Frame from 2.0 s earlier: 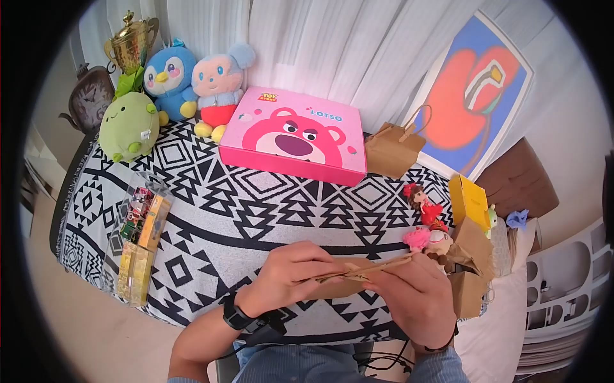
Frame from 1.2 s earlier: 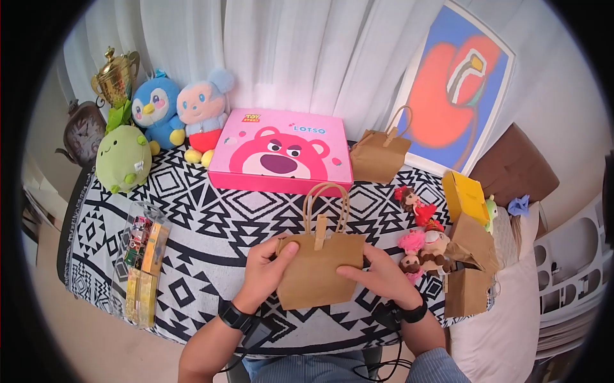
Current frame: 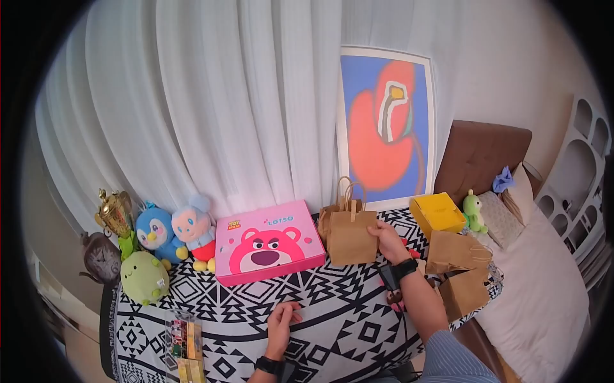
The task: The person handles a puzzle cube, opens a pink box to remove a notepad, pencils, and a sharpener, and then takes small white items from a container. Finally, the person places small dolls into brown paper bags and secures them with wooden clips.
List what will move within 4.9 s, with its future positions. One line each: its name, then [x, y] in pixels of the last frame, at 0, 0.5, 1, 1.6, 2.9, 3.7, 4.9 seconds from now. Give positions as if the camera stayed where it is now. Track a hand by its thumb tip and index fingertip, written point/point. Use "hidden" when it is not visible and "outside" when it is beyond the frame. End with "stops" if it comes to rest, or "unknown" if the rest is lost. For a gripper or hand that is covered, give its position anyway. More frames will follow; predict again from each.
brown paper bag with handles: [352, 237] [352, 242] [352, 250] [350, 250] [350, 246] stops
wooden clip: [353, 211] [349, 218] [358, 232] [356, 230] [352, 224] stops
left hand: [287, 305]/[297, 306] [288, 307]/[297, 308] [294, 310]/[299, 309] [300, 311]/[303, 310] [304, 314]/[305, 312] unknown
right hand: [368, 227]/[363, 223] [369, 234]/[361, 224] [370, 244]/[365, 235] [365, 243]/[367, 232] [356, 248]/[366, 231] [364, 250]/[371, 239] [490, 282]/[506, 278]

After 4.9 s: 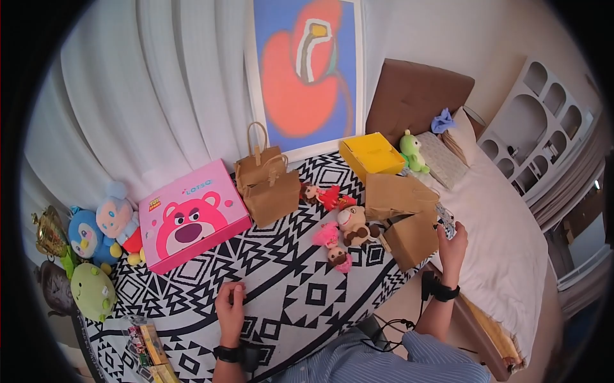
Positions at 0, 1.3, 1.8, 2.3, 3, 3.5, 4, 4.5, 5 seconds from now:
brown paper bag with handles: [413, 240] [351, 247] [252, 292] [262, 308] [258, 318] [245, 301] stops
small plush horse with red hat: [354, 225] [354, 225] [354, 225] [354, 225] [354, 225] [354, 225] [354, 221] [360, 222] [356, 276]
left hand: [239, 287]/[243, 289] [242, 290]/[244, 286] [210, 299]/[221, 272] [210, 298]/[233, 276] [207, 294]/[242, 282] [197, 288]/[221, 274] [198, 286]/[221, 271] [197, 287]/[221, 272] [193, 288]/[220, 273]
right hand: [441, 227]/[459, 222] [397, 238]/[401, 240] [261, 321]/[263, 316] [263, 319]/[252, 319] [254, 339]/[236, 310] [301, 295]/[290, 290] [348, 237]/[365, 221] [360, 236]/[368, 217] [372, 279]/[350, 250]

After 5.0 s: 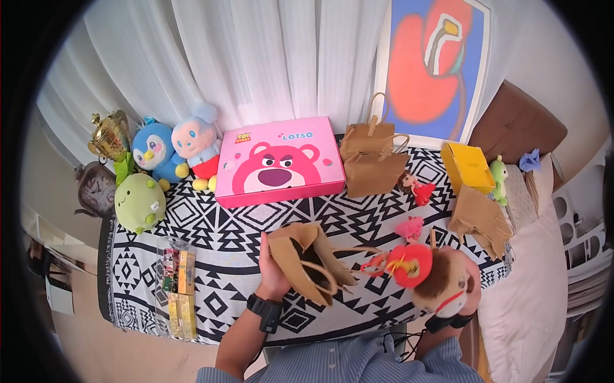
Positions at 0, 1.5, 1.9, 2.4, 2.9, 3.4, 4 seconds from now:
brown paper bag with handles: [309, 261] [323, 272] [324, 271] [325, 270] [333, 274] [334, 270] [332, 269]
small plush horse with red hat: [439, 280] [360, 285] [359, 280] hidden hidden hidden hidden
left hand: [260, 233]/[294, 227] [277, 248]/[303, 237] [277, 246]/[301, 237] [278, 245]/[303, 237] [291, 251]/[309, 242] [289, 251]/[307, 239] [282, 250]/[309, 239]
right hand: [453, 287]/[443, 252] [349, 299]/[348, 269] [349, 302]/[344, 262] [338, 299]/[332, 271] [334, 299]/[323, 277] [331, 298]/[320, 276] [333, 292]/[325, 275]

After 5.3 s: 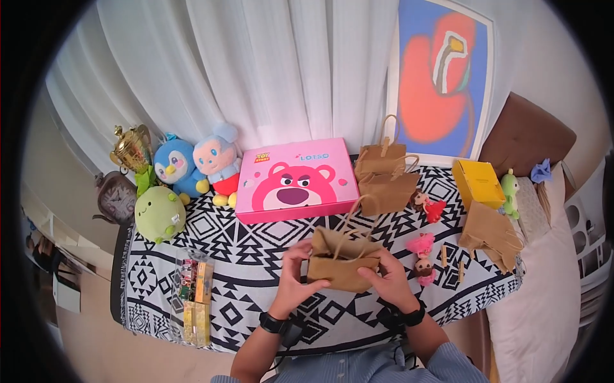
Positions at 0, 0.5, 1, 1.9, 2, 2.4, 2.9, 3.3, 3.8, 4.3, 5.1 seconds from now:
brown paper bag with handles: [342, 264] [338, 275] [339, 277] [337, 285] [340, 287] [341, 286] [341, 286] [342, 285] [340, 287] stops
wooden clip: [461, 272] [461, 272] [461, 272] [461, 272] [461, 272] [461, 272] [464, 264] [434, 269] [373, 279] [356, 289] [340, 278]
left hand: [329, 282]/[309, 254] [324, 274]/[320, 265] [324, 271]/[316, 256] [320, 274]/[317, 270] [321, 274]/[318, 271] [322, 276]/[318, 271] [321, 275]/[317, 271] [323, 275]/[320, 272] [327, 279]/[325, 274] stops
right hand: [360, 270]/[361, 260] [356, 269]/[358, 259] [357, 268]/[357, 256] [352, 278]/[351, 267] [357, 280]/[355, 268] [463, 257]/[469, 252] [460, 266]/[460, 262] [431, 276]/[431, 259] [370, 286]/[366, 274] [355, 299]/[354, 283] [351, 287]/[350, 276]

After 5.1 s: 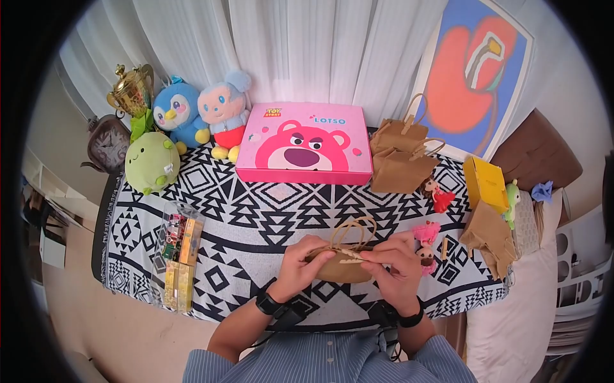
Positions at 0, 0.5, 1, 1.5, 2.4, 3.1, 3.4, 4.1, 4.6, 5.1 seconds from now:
brown paper bag with handles: [342, 267] [344, 269] [345, 263] [353, 256] [411, 204] [409, 199] stops
wooden clip: [351, 256] [346, 256] [352, 248] [367, 240] [426, 187] [421, 179] stops
brown paper bag with handles: [489, 237] [489, 237] [489, 237] [489, 237] [489, 237] [489, 237] [489, 237] [488, 234] [502, 228] [371, 237]
left hand: [332, 256]/[330, 247] [336, 262]/[336, 251] [333, 256]/[332, 248] [336, 257]/[331, 237] [336, 252]/[338, 241] [338, 253]/[341, 243] [339, 254]/[341, 245] [339, 254]/[341, 247] [341, 254]/[343, 248] [337, 255]/[327, 221]
right hand: [360, 268]/[362, 255] [355, 264]/[356, 252] [356, 259]/[368, 230] [370, 253]/[369, 238] [420, 216]/[423, 193] [416, 210]/[423, 187] [438, 219]/[446, 197] [496, 250]/[494, 250] [520, 261]/[516, 261] [413, 255]/[418, 249]

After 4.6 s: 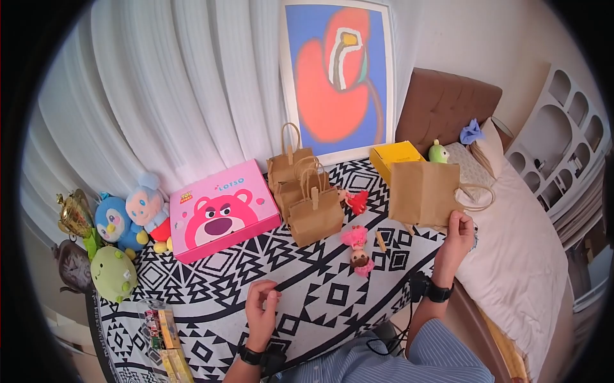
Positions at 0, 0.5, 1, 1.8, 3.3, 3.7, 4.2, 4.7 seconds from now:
brown paper bag with handles: [424, 194] [288, 268] [283, 289] [273, 305] [270, 303] stops
left hand: [275, 292]/[275, 286] [271, 294]/[253, 269] [289, 307]/[270, 273] [262, 306]/[252, 274] [256, 306]/[250, 274] [254, 299]/[249, 274] stops
right hand: [454, 213]/[450, 215] [321, 268]/[321, 262] [298, 287]/[295, 278] [294, 318]/[286, 317] [290, 315]/[286, 307] [291, 311]/[292, 303] stops

